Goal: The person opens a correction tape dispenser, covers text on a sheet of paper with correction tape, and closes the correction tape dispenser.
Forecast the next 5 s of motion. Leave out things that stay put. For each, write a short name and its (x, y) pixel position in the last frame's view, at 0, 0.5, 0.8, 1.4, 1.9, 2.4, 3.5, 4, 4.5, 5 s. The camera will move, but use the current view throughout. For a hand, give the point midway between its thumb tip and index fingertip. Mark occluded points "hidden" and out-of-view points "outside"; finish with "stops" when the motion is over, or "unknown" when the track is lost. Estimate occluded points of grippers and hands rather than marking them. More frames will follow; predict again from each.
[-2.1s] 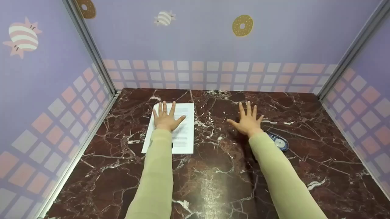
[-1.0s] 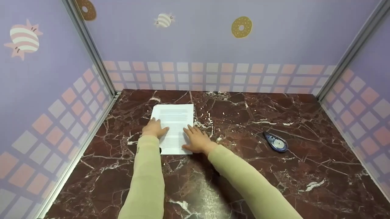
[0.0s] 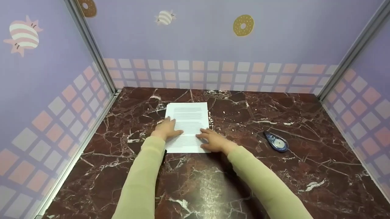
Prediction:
printed white paper: (186, 127) (200, 128) (205, 130) (218, 132) (224, 132) (225, 133) (227, 129) stops
left hand: (177, 122) (191, 129) (197, 135) (205, 140) (208, 142) (210, 144) unknown
right hand: (197, 138) (213, 141) (219, 143) (232, 148) (237, 150) (239, 153) (253, 131) (269, 130) (270, 134) (269, 136)

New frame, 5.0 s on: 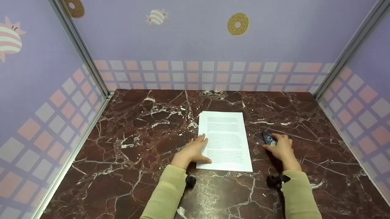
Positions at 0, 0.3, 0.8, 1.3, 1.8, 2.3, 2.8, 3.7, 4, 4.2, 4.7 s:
blue correction tape dispenser: (270, 140) (270, 140) (266, 138) (253, 137) (242, 138) (230, 141) (228, 144) (231, 144) stops
small translucent dispenser cap: (264, 133) (264, 134) (259, 132) (246, 131) (234, 131) (222, 136) (220, 141) stops
right hand: (266, 137) (266, 137) (262, 135) (250, 134) (238, 136) (227, 139) (222, 142) stops

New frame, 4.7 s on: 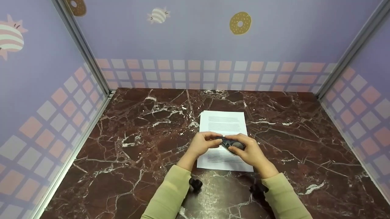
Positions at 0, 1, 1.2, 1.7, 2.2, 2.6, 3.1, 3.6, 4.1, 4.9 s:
blue correction tape dispenser: (232, 144) (233, 144) (241, 139) (242, 139) (241, 140) (241, 140) (238, 142) (236, 143) (235, 144) (226, 145)
small translucent dispenser cap: (220, 139) (216, 137) (203, 130) (191, 128) (183, 131) (180, 134) (180, 134) (179, 133) (179, 135) (178, 137)
left hand: (220, 136) (213, 133) (200, 126) (189, 124) (181, 128) (179, 131) (179, 132) (176, 129) (199, 130) (205, 147)
right hand: (225, 141) (228, 140) (234, 135) (235, 135) (234, 136) (234, 137) (232, 138) (230, 140) (230, 141) (221, 142)

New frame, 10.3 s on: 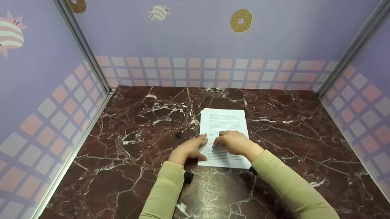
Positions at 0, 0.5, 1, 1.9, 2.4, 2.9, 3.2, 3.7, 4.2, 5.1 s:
blue correction tape dispenser: (219, 145) (221, 145) (222, 145) (226, 145) (227, 146) (229, 145) (230, 146) (231, 145) stops
right hand: (217, 144) (219, 144) (221, 144) (223, 144) (224, 145) (226, 145) (226, 145) (228, 145) stops

